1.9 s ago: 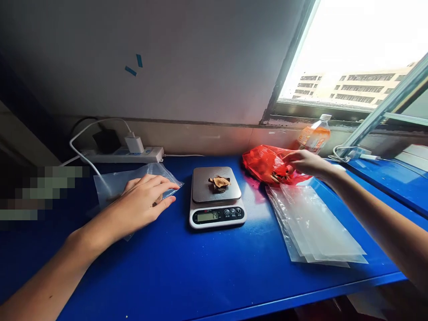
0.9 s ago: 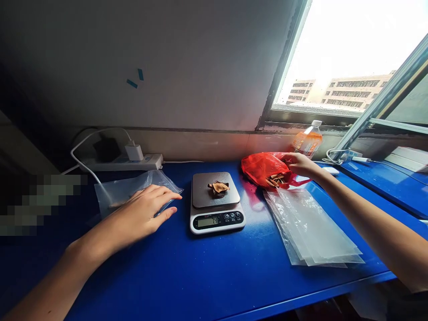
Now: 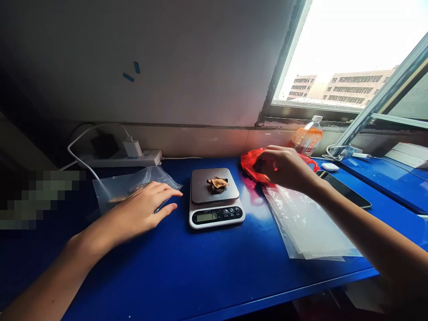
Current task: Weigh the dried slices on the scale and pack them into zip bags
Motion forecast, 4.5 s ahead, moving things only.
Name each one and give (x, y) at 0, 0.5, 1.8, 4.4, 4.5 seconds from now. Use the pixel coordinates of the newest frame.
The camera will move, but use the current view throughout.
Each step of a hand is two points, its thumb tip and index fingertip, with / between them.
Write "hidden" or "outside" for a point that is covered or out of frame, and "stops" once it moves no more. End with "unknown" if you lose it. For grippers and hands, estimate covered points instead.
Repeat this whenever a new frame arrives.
red plastic bag of dried slices: (257, 163) (257, 163) (257, 163) (271, 166) (272, 166)
dark brown dried slice: (259, 166) (220, 168) (217, 172) stops
left hand: (177, 205)/(182, 196) (175, 206)/(180, 197) (177, 207)/(181, 197) (230, 198)/(237, 197) (273, 200)/(275, 197)
right hand: (262, 165)/(257, 169) (224, 166)/(219, 170) (291, 189)/(284, 186) (285, 169)/(280, 167) unknown

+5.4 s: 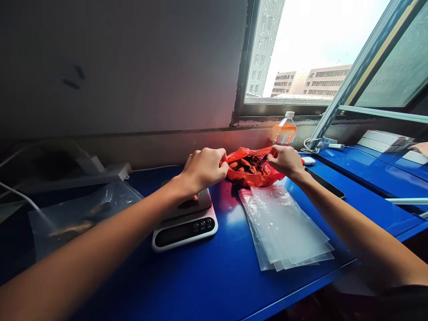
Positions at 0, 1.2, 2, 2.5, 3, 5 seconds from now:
left hand: (224, 165)/(223, 166) (241, 163)/(239, 165) (254, 168)/(250, 166) (258, 171)/(252, 168) (258, 171)/(253, 171) (260, 161)/(255, 160)
right hand: (271, 157)/(271, 158) (257, 145)/(249, 138) (272, 169)/(277, 175) (270, 173)/(268, 176) (266, 175)/(262, 175) (264, 176)/(258, 165)

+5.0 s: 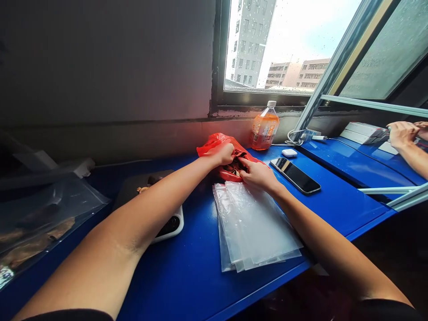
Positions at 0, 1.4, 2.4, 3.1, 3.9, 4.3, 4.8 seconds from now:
red plastic bag of dried slices: (231, 160) (226, 162) (213, 177) stops
small dark dried slice: hidden (106, 196) (125, 196) stops
clear zip bag: (259, 223) (259, 223) (259, 223) (264, 223) (209, 246) hidden hidden
left hand: (239, 155)/(235, 154) (107, 198)/(112, 191) (102, 202)/(114, 187) (60, 222)/(51, 237) (71, 222)/(95, 215) (60, 247)/(86, 235) (54, 248)/(80, 231)
right hand: (241, 171)/(237, 160) (240, 173)/(239, 168) (237, 184)/(243, 186) (239, 197)/(239, 194) (185, 184)/(191, 187) (89, 238)/(91, 245) (45, 267)/(71, 262)

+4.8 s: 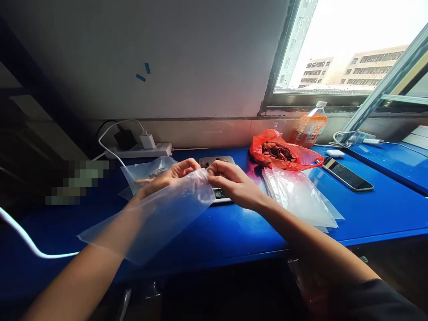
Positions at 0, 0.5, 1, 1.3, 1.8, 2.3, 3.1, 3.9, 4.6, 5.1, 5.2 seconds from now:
large tan and brown dried slice: (222, 169) (222, 169) (222, 169) (222, 169) (222, 169) (222, 169) (222, 169) (220, 171) (224, 161) (222, 157) (220, 158)
clear zip bag: (157, 218) (177, 222) (170, 208) (161, 218) (165, 215) (189, 202) (183, 201) (178, 183) stops
left hand: (199, 176)/(198, 174) (200, 180)/(199, 180) (184, 182)/(190, 170) (177, 180)/(183, 175) (189, 184)/(193, 178) (206, 229)/(219, 170) (204, 221)/(220, 170) (199, 202)/(202, 159) stops
right hand: (208, 179)/(212, 182) (207, 187)/(204, 189) (200, 210)/(193, 171) (200, 197)/(191, 187) (206, 214)/(191, 181) (202, 216)/(199, 178) (204, 203)/(192, 202) (219, 184)/(219, 175) (225, 168)/(223, 162) (222, 164)/(219, 155) (222, 164)/(219, 156)

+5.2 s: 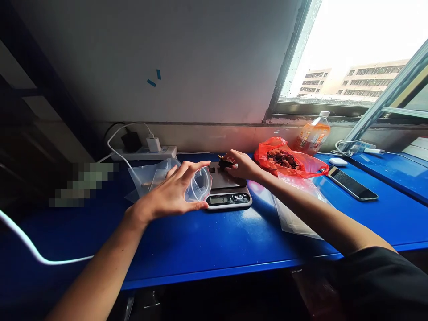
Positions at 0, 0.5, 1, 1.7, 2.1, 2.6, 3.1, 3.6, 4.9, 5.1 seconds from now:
large tan and brown dried slice: (225, 163) (223, 163) (218, 155) (203, 168) (206, 168) (208, 167) (210, 165) (205, 147) (219, 208) (223, 215)
small dark dried slice: (212, 169) (212, 169) (212, 169) hidden hidden hidden hidden hidden (211, 221) (213, 227)
clear zip bag: (189, 186) (189, 187) (186, 183) (169, 179) (172, 181) (174, 181) (177, 182) (185, 183) (212, 194) (220, 197)
left hand: (206, 205)/(210, 164) (206, 204)/(210, 164) (203, 198)/(205, 159) (189, 181)/(178, 144) (192, 183)/(182, 147) (194, 184)/(184, 148) (197, 186)/(189, 152) (205, 190)/(194, 153) (195, 162)/(196, 158) (200, 162)/(198, 165)
right hand: (228, 169)/(224, 160) (227, 163)/(223, 160) (222, 157)/(218, 156) (208, 167)/(204, 164) (210, 170)/(203, 168) (212, 168)/(206, 165) (213, 166)/(207, 162) (212, 150)/(214, 146) (216, 162)/(228, 164) (224, 159)/(235, 156)

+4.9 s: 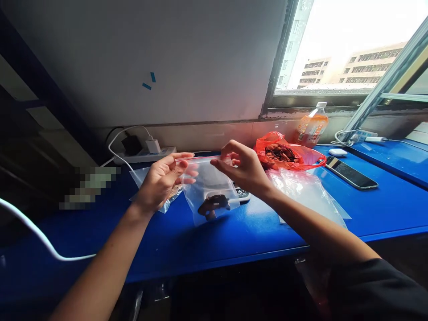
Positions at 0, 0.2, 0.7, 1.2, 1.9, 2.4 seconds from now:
large tan and brown dried slice: (217, 202) (222, 209) (206, 198) (209, 204) (227, 211) (221, 218)
dark brown dried slice: (204, 209) (205, 210) (191, 201) (195, 202) (211, 214) (203, 219)
small dark dried slice: (210, 216) (212, 221) (200, 208) (202, 210) (219, 224) (208, 230)
clear zip bag: (210, 190) (218, 193) (200, 182) (208, 185) (220, 200) (214, 201)
left hand: (192, 160)/(193, 156) (197, 161)/(196, 163) (183, 154)/(182, 158) (187, 159)/(187, 163) (200, 171)/(202, 176) (194, 171)/(198, 175)
right hand: (211, 159)/(224, 160) (219, 156)/(230, 152) (217, 170)/(223, 175) (227, 163)/(235, 173) (206, 171)/(180, 154) (205, 167)/(185, 158)

